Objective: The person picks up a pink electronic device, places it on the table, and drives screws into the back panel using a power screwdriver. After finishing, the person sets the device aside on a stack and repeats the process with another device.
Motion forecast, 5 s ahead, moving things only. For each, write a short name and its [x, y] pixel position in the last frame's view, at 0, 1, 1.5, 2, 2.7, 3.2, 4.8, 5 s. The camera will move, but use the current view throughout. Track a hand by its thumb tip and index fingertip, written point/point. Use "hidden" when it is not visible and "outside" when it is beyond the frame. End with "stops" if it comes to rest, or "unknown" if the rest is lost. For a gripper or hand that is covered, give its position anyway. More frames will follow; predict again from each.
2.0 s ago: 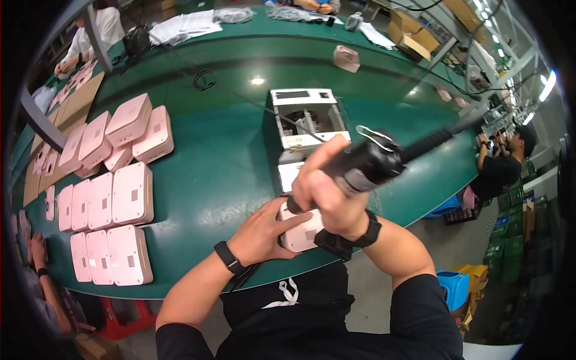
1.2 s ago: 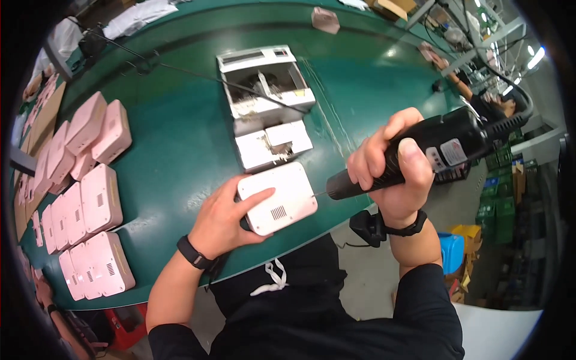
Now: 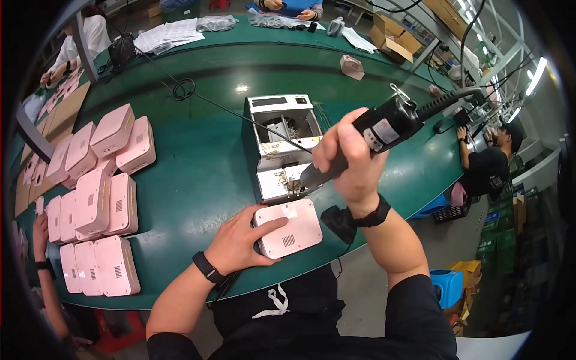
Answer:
black power screwdriver: [364, 141] [369, 234] [366, 142] [336, 256] [321, 249] [393, 207] [406, 185] [390, 157]
pink electronic device: [288, 228] [282, 225] [286, 227] [285, 224] [283, 222] [214, 267] [233, 81] [233, 81]
pink electronic device: [93, 201] [93, 201] [93, 201] [93, 201] [93, 201] [93, 201] [284, 234] [281, 231]
left hand: [274, 258]/[286, 221] [270, 254]/[283, 217] [275, 254]/[287, 219] [276, 250]/[286, 215] [279, 253]/[285, 216] [185, 264]/[213, 259] [266, 265]/[281, 225] [263, 262]/[277, 223]
right hand: [351, 124]/[345, 119] [358, 244]/[355, 218] [357, 123]/[347, 118] [356, 291]/[348, 227] [308, 265]/[317, 224] [392, 196]/[391, 192] [399, 175]/[392, 169] [376, 138]/[367, 133]

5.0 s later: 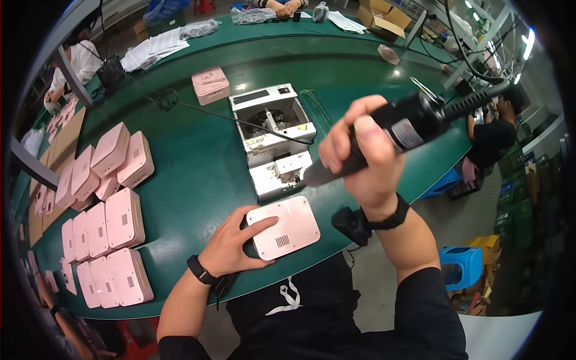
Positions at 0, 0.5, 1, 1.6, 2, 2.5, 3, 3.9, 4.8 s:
black power screwdriver: [378, 139] [369, 151] [361, 159] [349, 125] [340, 145] [317, 148] [352, 148] [310, 159] [343, 122]
pink electronic device: [284, 228] [282, 228] [282, 227] [283, 227] [281, 227] [281, 229] [290, 225] [299, 224] [277, 224]
right hand: [358, 120]/[350, 117] [356, 131]/[344, 130] [349, 146]/[340, 147] [339, 103]/[328, 107] [328, 124]/[311, 124] [305, 144]/[297, 143] [334, 126]/[325, 126] [285, 158]/[283, 150] [336, 99]/[323, 101]

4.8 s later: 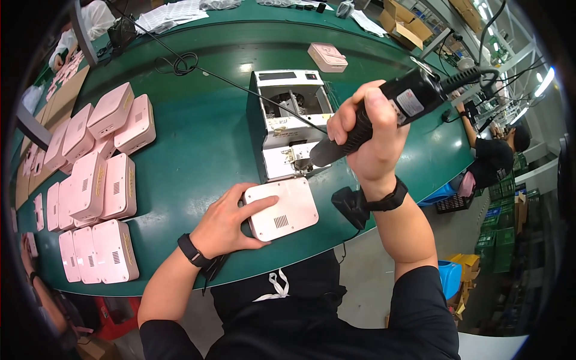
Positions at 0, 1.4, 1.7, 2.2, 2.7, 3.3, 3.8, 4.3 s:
black power screwdriver: [378, 117] [393, 177] [400, 176] [442, 221] [452, 236] [410, 203] [386, 193] [397, 129]
left hand: [264, 242]/[276, 200] [260, 238]/[274, 198] [261, 242]/[272, 198] [320, 243]/[325, 228] [331, 268]/[331, 262] [272, 243]/[272, 189] [263, 245]/[272, 199] [265, 245]/[273, 199]
right hand: [378, 94]/[361, 92] [416, 162]/[384, 158] [428, 160]/[394, 155] [494, 223]/[460, 199] [508, 228]/[474, 212] [420, 199]/[395, 182] [403, 191]/[384, 178] [398, 102]/[375, 98]

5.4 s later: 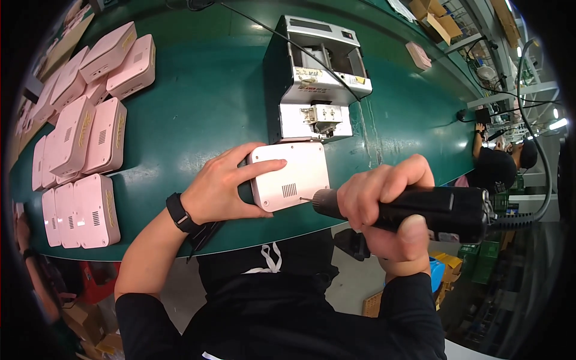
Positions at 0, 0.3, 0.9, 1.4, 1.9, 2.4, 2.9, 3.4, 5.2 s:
black power screwdriver: [407, 211] [445, 150] [412, 236] [347, 256] [433, 216] [409, 180] [433, 183] [423, 185] [424, 113]
pink electronic device: [289, 175] [291, 176] [290, 174] [291, 178] [278, 188] [186, 65] outside stops
pink electronic device: [71, 136] [71, 136] [71, 136] [71, 136] [71, 136] [71, 136] [98, 126] [77, 122] [301, 175]
left hand: [263, 211]/[284, 165] [264, 211]/[286, 168] [267, 207]/[284, 164] [272, 212]/[288, 168] [263, 224]/[272, 176] [163, 95]/[190, 99] [116, 143]/[79, 124] [83, 158]/[66, 120] [274, 211]/[285, 168]
right hand: [417, 227]/[391, 186] [468, 135]/[432, 118] [476, 261]/[418, 189] [349, 317]/[340, 220] [464, 244]/[423, 178] [398, 169]/[406, 159] [430, 169]/[434, 168] [421, 184]/[422, 169] [411, 89]/[403, 97]

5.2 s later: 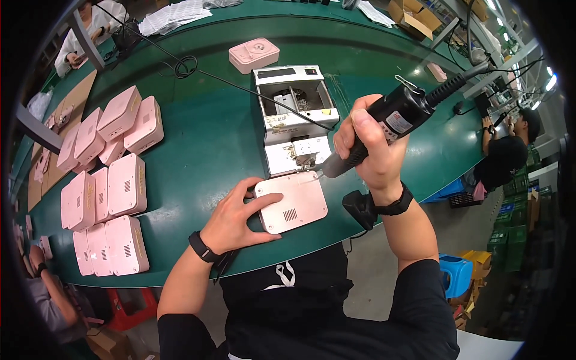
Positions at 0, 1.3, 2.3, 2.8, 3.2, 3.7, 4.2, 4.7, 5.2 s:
black power screwdriver: [378, 129] [373, 115] [365, 134] [362, 140] [328, 153] [367, 146] [397, 163] [397, 187] [402, 154]
left hand: [277, 234]/[279, 197] [280, 238]/[287, 200] [284, 240]/[291, 203] [287, 240]/[295, 203] [284, 240]/[296, 203] [277, 236]/[286, 200] [272, 232]/[280, 195] stops
right hand: [358, 111]/[357, 119] [357, 94]/[351, 97] [345, 113]/[341, 115] [336, 123]/[334, 118] [279, 159]/[294, 145] [338, 129]/[334, 123] [386, 143]/[374, 137] [387, 178]/[378, 171] [396, 132]/[383, 128]

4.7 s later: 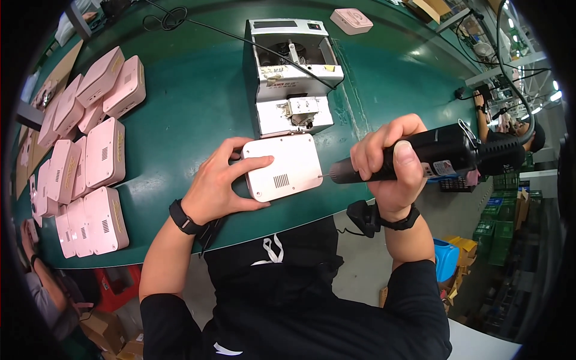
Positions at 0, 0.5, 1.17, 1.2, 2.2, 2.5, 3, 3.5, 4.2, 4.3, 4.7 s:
black power screwdriver: [409, 157] [422, 117] [395, 181] [395, 182] [382, 171] [395, 83] [400, 166] [418, 107] [358, 190] [343, 197] [308, 203]
right hand: [401, 145]/[388, 137] [419, 91]/[400, 86] [395, 188]/[373, 155] [395, 188]/[373, 155] [374, 175]/[361, 148] [391, 57]/[376, 54] [408, 163]/[373, 130] [425, 78]/[401, 73] [374, 204]/[339, 149] [334, 224]/[324, 159] [269, 230]/[292, 170]

